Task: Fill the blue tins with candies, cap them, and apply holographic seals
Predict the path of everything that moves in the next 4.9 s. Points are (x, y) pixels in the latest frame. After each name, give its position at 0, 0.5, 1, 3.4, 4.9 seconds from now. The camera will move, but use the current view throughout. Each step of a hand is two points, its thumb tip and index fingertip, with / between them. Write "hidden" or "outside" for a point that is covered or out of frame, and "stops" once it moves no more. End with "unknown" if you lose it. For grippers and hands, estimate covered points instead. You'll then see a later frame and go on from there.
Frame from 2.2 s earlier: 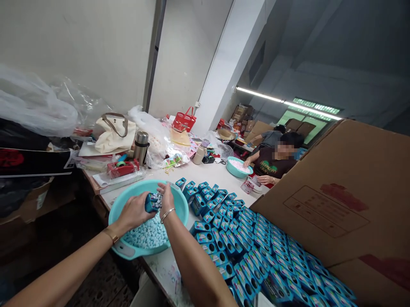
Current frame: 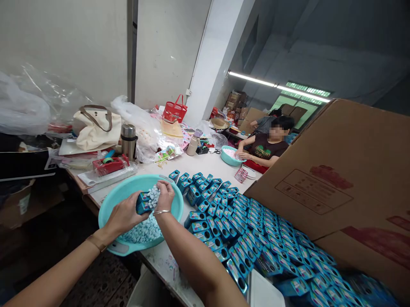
blue candy tin: (147, 198) (145, 195) (142, 195) (191, 234) (284, 297)
blue candy tin: (145, 206) (143, 204) (141, 205) (179, 268) outside
handful of pale blue candies: hidden hidden hidden (231, 220) outside
left hand: (148, 211)/(144, 194) (148, 207)/(143, 191) (146, 208)/(140, 190) (199, 271)/(192, 226) outside
right hand: (159, 185)/(158, 184) (155, 182)/(154, 181) (157, 184)/(153, 186) (233, 208)/(231, 212) outside

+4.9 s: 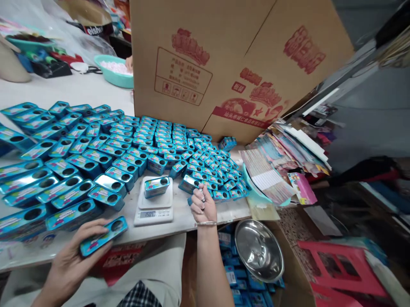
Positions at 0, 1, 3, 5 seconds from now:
blue candy tin: (156, 187) (156, 187) (156, 187) (209, 198)
blue candy tin: (104, 236) (106, 223) stops
handful of pale blue candies: (201, 199) (176, 170) (195, 181) (253, 216)
left hand: (110, 240)/(108, 229) (132, 207)/(129, 185) (163, 156)/(162, 151) (213, 211)/(220, 194)
right hand: (203, 185)/(201, 187) (183, 157)/(179, 160) (200, 169)/(200, 171) (258, 209)/(264, 208)

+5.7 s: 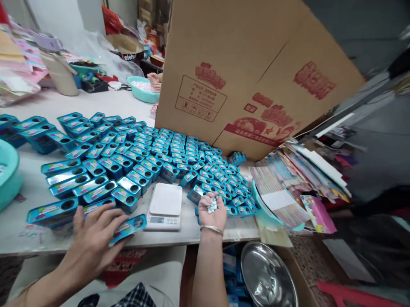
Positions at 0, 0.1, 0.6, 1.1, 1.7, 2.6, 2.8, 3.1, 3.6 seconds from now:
blue candy tin: (127, 229) (148, 213) (173, 191) (173, 191) (177, 189) (174, 189) (174, 189) (177, 189) (179, 189)
handful of pale blue candies: (212, 205) (207, 204) (210, 199) (200, 189) (190, 183) (218, 191) (214, 189) (214, 189) (248, 213)
left hand: (124, 230)/(132, 219) (146, 217)/(150, 206) unknown
right hand: (217, 193)/(217, 195) (212, 192)/(211, 194) (214, 189)/(211, 190) (204, 179)/(202, 181) (200, 172)/(195, 176) (222, 181)/(224, 187) (219, 179)/(219, 184) (220, 179)/(219, 184) (255, 204)/(255, 209)

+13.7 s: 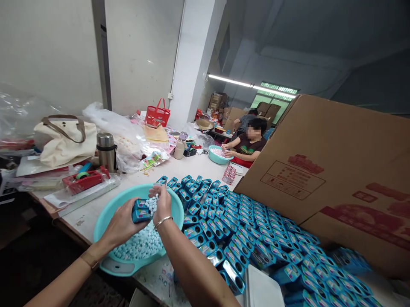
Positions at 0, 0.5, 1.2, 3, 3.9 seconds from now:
pair of blue candy tins: (142, 210) (144, 210) (113, 210) (117, 198) (143, 206)
left hand: (147, 218)/(142, 199) (148, 218)/(142, 200) (123, 209)/(117, 197) (127, 197)/(115, 188) (148, 212)/(140, 196)
right hand: (163, 185)/(152, 188) (162, 181)/(147, 187) (139, 210)/(144, 205) unknown

